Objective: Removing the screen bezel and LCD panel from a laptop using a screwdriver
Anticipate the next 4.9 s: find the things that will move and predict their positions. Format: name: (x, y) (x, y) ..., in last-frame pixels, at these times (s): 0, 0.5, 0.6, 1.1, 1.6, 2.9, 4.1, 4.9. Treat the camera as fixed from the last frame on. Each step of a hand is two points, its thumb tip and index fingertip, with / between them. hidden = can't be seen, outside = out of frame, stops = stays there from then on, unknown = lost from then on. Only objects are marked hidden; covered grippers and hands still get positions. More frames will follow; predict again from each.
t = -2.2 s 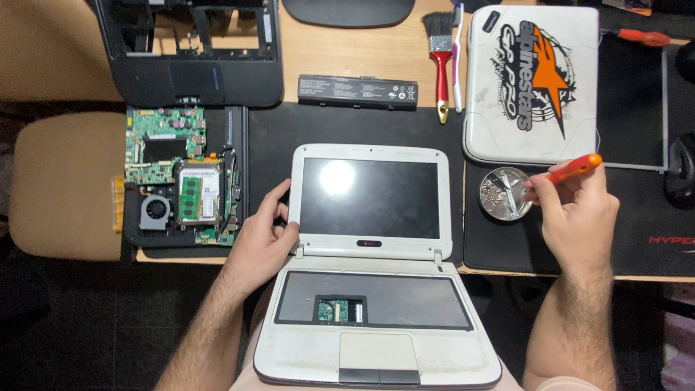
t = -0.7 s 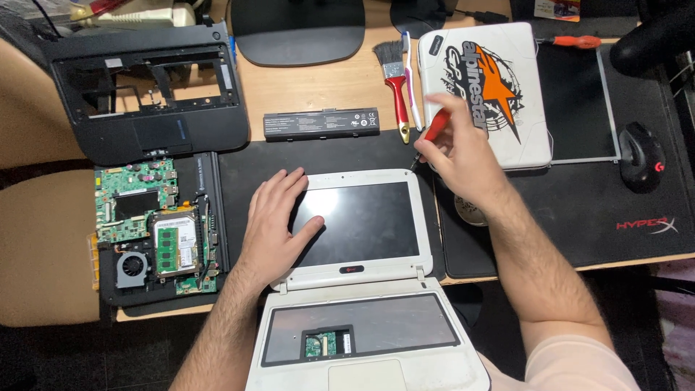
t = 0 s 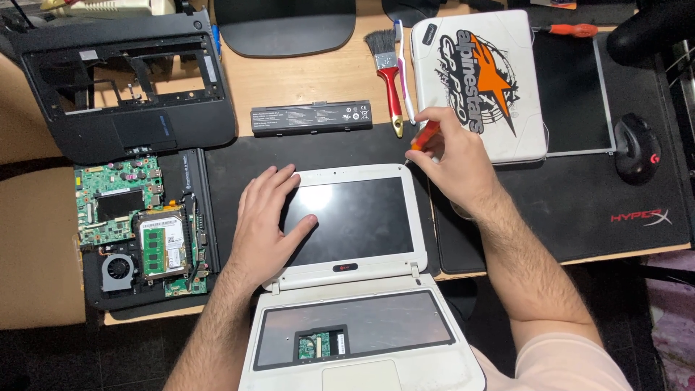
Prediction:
orange-handled screwdriver: (424, 138) (425, 140) (425, 140) (420, 150) (422, 144) (300, 150) (242, 158) (255, 132)
left hand: (315, 218)/(298, 178) (315, 218)/(298, 178) (315, 217)/(298, 177) (315, 217)/(299, 177) (315, 217)/(299, 177) (280, 228)/(244, 189) stops
right hand: (415, 154)/(421, 120) (415, 154)/(424, 126) (415, 155)/(425, 127) (414, 159)/(419, 142) (414, 158)/(424, 136) (295, 175)/(286, 104) (258, 175)/(220, 139) (258, 156)/(230, 101)

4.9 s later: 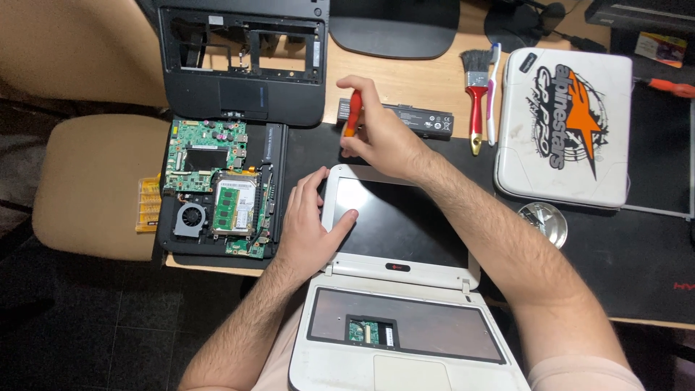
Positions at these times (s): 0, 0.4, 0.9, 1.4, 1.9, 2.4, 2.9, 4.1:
orange-handled screwdriver: (352, 119) (388, 131) (382, 138) (383, 128) (435, 136) (441, 139) (432, 146) (435, 151)
left hand: (352, 212)/(323, 170) (363, 195)/(342, 157) (346, 175)/(348, 162) stops
right hand: (346, 142)/(339, 86) (377, 154)/(382, 104) (375, 158)/(377, 117) (373, 153)/(375, 102) (419, 158)/(432, 107) (423, 161)/(435, 111) (420, 163)/(427, 126) (427, 165)/(434, 133)

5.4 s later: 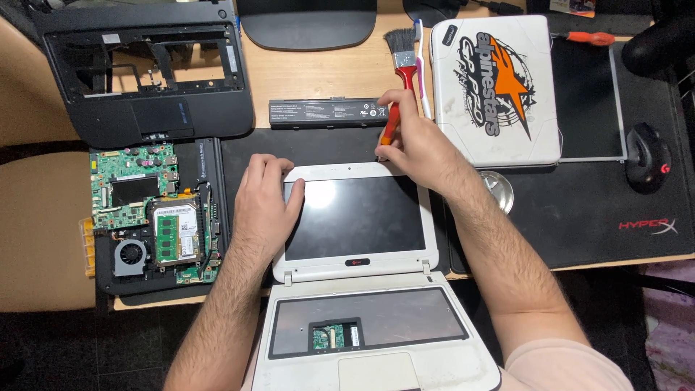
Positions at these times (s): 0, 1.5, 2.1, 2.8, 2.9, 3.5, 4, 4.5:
orange-handled screwdriver: (390, 127) (336, 133) (325, 131) (320, 134) (317, 142) (329, 116) (348, 129) (368, 143)
left hand: (297, 180)/(289, 168) (302, 181)/(289, 167) (301, 180)/(289, 168) (301, 180)/(289, 168) (301, 179)/(289, 168) (306, 180)/(289, 168) (337, 182)/(290, 164) (340, 180)/(288, 163)
right hand: (382, 153)/(382, 107) (334, 154)/(332, 99) (325, 154)/(324, 103) (325, 157)/(322, 113) (324, 158)/(318, 122) (330, 144)/(326, 75) (379, 142)/(335, 123) (383, 182)/(397, 162)

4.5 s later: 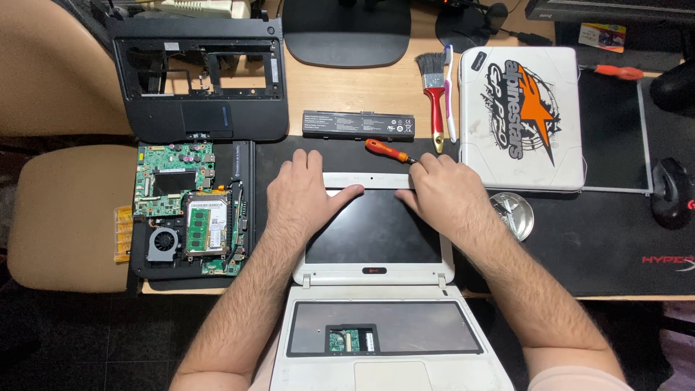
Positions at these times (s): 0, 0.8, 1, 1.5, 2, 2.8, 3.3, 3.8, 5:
white screen bezel: (371, 226) (375, 226) (374, 225) (375, 223) (376, 223) (375, 224) (374, 226) (381, 208) (382, 253)
left hand: (364, 188)/(316, 169) (360, 189)/(314, 172) (356, 192)/(313, 174) (337, 191)/(298, 179) (315, 201)/(295, 194) (308, 240)/(292, 245) (305, 238)/(296, 252) (299, 239)/(304, 238) (303, 223)/(281, 225)
right hand: (404, 194)/(419, 176) (407, 186)/(421, 172) (416, 192)/(432, 174) (436, 191)/(444, 176) (438, 198)/(449, 171) (441, 244)/(460, 205) (443, 243)/(457, 216) (464, 236)/(468, 204) (472, 228)/(473, 243)

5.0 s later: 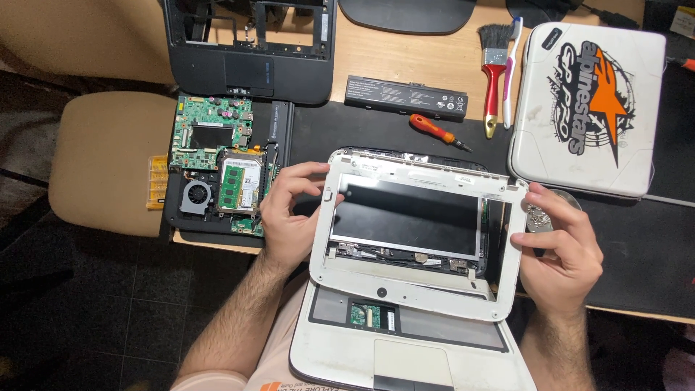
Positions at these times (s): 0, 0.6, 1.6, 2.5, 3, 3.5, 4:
orange-handled screwdriver: (435, 130) (435, 130) (435, 130) (499, 122) (505, 177) (505, 201) (505, 201)
white screen bezel: (418, 235) (427, 248) (408, 153) (373, 183) (373, 182) (383, 185) (394, 171)
black laptop battery: (406, 98) (406, 98) (406, 98) (406, 98) (406, 98) (401, 99) (499, 45)
left hand: (340, 194)/(319, 193) (347, 201)/(334, 196) (321, 182)/(320, 164) (291, 202)/(288, 183) (293, 199)/(291, 181) (300, 198)/(304, 182) (311, 186)/(315, 170)
right hand: (518, 222)/(517, 238) (515, 221)/(522, 223) (486, 226)/(499, 197) (490, 132)/(489, 98) (501, 177)/(510, 163) (420, 121)/(410, 81) (494, 100)/(512, 62)

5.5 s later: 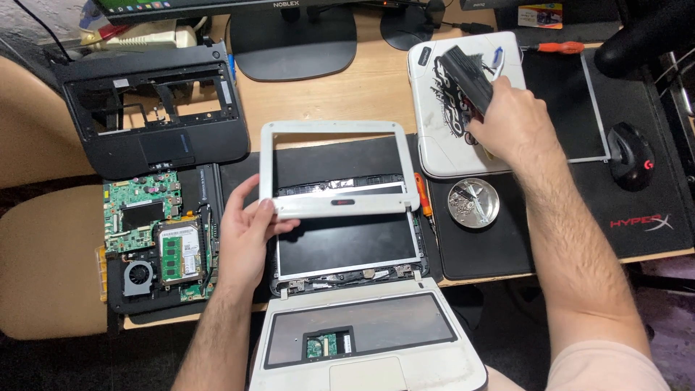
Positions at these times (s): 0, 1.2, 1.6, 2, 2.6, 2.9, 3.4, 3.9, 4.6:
orange-handled screwdriver: (425, 200) (425, 200) (425, 200) (425, 200) hidden hidden hidden (419, 189) (415, 179)
white screen bezel: (338, 169) (316, 123) stops
black laptop battery: (469, 81) (346, 148) (325, 102) (313, 60) (314, 61) (311, 49) (308, 42) stops
white and purple toothbrush: (497, 65) (488, 95) stops
left hand: (267, 203)/(258, 178) (291, 191)/(279, 170) (303, 195)/(289, 181) (301, 196)/(287, 177) (304, 199)/(288, 177) (305, 200)/(288, 177) (284, 232)/(267, 199) (272, 234)/(272, 211) (282, 226)/(282, 211)
right hand: (481, 118)/(497, 96) (363, 164)/(365, 142) (329, 119)/(342, 92) (314, 79)/(308, 47) (295, 107)/(300, 73) (278, 113)/(290, 62) (386, 183)/(386, 163) (425, 211)/(425, 188) (424, 197)/(423, 183)

